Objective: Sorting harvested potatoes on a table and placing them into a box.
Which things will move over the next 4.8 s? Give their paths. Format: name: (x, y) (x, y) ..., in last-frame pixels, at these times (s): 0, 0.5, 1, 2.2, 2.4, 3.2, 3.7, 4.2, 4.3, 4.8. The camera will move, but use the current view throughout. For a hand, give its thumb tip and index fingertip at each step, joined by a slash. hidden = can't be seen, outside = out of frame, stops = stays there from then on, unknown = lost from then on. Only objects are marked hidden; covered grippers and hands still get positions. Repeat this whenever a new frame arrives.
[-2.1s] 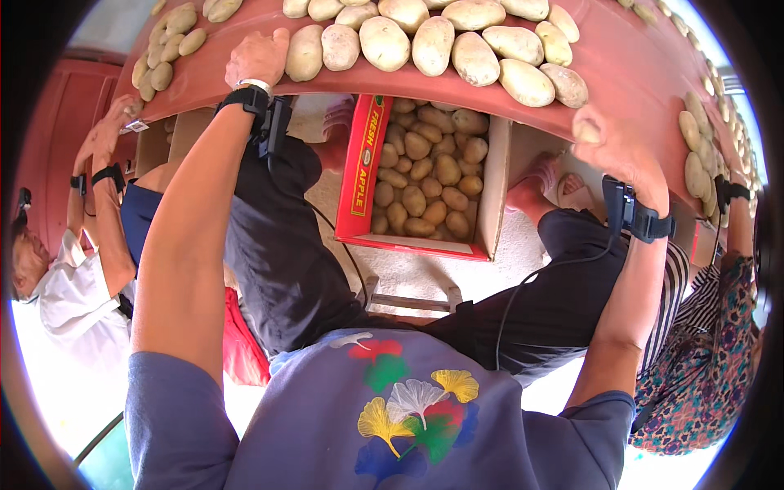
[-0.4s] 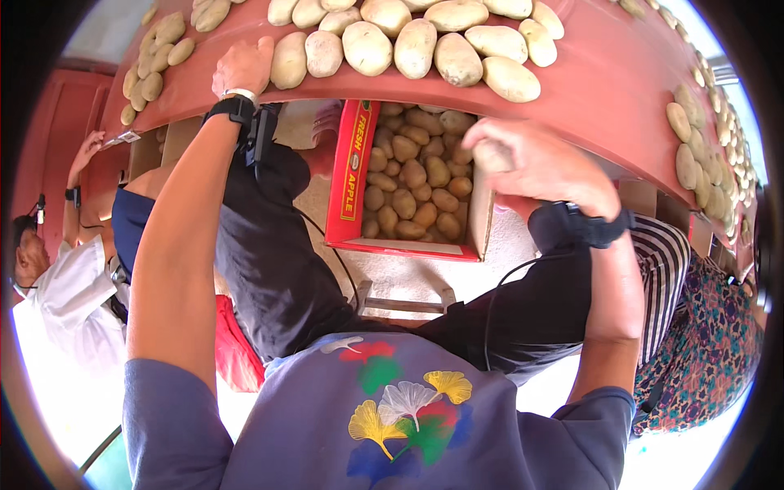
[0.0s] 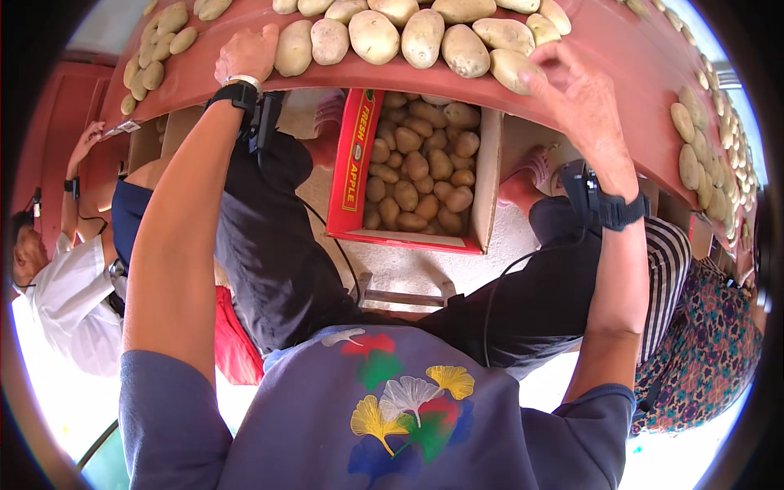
pale oval potato: (514, 71) (526, 80) (468, 166) hidden hidden hidden hidden hidden hidden hidden
small yellow potato: (544, 31) (544, 31) (544, 31) (556, 74) (544, 103) hidden hidden hidden hidden hidden
small slender potato: (555, 16) (555, 16) (555, 16) (555, 16) (555, 16) (550, 13) (558, 47) (505, 141) (469, 163) hidden
right hand: (522, 89)/(530, 76) (526, 91)/(535, 67) (478, 181)/(462, 153) (556, 86)/(559, 59) (543, 124)/(538, 93) (542, 34)/outside (557, 62)/(561, 40) (515, 169)/(490, 129) (493, 169)/(476, 133) (500, 41)/(504, 7)

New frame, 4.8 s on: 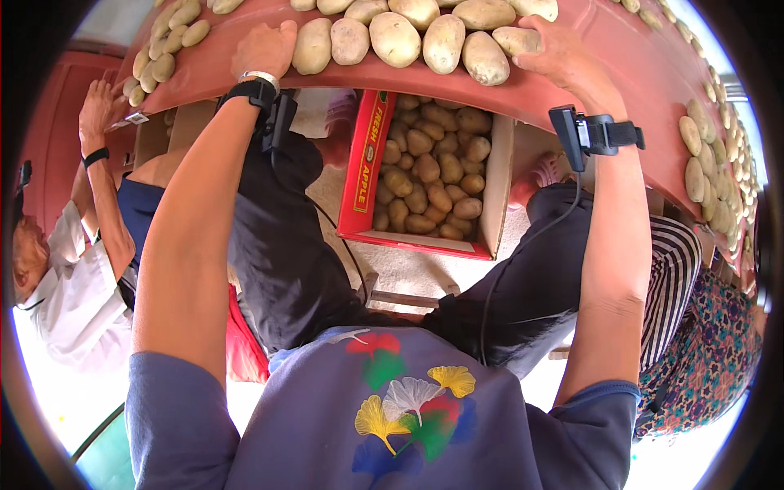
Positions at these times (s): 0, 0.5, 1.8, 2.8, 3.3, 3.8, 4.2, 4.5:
long pale potato: (518, 43) (532, 79) hidden hidden hidden hidden hidden hidden
blemished oval potato: (485, 58) (485, 58) (506, 74) hidden hidden hidden hidden hidden
large pale potato: (533, 6) (533, 6) (533, 6) (528, 2) (532, 6) (551, 41) (555, 96) (488, 153)
right hand: (518, 49)/(523, 16) (534, 96)/(541, 58) (499, 83)/(495, 59) (525, 15)/outside (544, 19)/outside (551, 41)/(555, 20) (567, 111)/(548, 72) (514, 158)/(497, 129)

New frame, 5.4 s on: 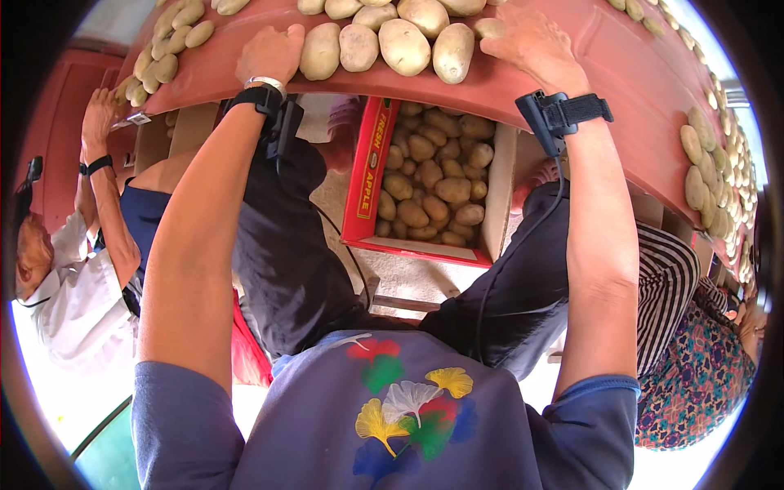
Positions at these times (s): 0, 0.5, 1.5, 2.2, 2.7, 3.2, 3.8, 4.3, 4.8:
long tan potato: (492, 28) (518, 83) hidden hidden hidden hidden hidden hidden hidden
pale oblong potato: (453, 53) (453, 53) (485, 64) (448, 170) hidden hidden hidden hidden hidden
plump pale potato: (404, 47) (404, 47) (404, 47) (404, 47) (404, 43) (423, 61) (431, 176) hidden hidden
right hand: (499, 40)/(504, 15) (515, 100)/(524, 75) (485, 70)/(494, 36) (465, 183)/(432, 152) (400, 64)/(419, 29) (428, 85)/(432, 38) (466, 151)/(447, 125) (431, 30)/outside (436, 43)/(433, 13)

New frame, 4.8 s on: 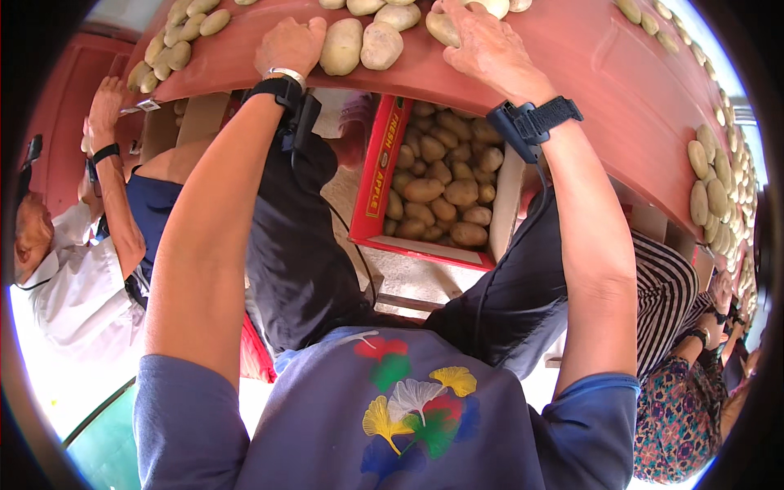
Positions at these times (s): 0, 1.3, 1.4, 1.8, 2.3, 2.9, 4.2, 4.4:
rounded pale potato: (489, 5) (475, 4) (478, 5) (479, 32) (421, 162) hidden hidden hidden
left hand: (313, 20)/(293, 31) (314, 20)/(296, 35) (317, 20)/(299, 34) (315, 21)/(296, 36) (315, 25)/(294, 36) (314, 23)/(297, 35) (319, 33)/(305, 45) (317, 27)/(302, 39)
right hand: (456, 47)/(454, 16) (476, 12)/outside (478, 4)/outside (474, 50)/(478, 14) (424, 161)/(400, 116) (499, 2)/outside (405, 2)/outside (409, 14)/outside

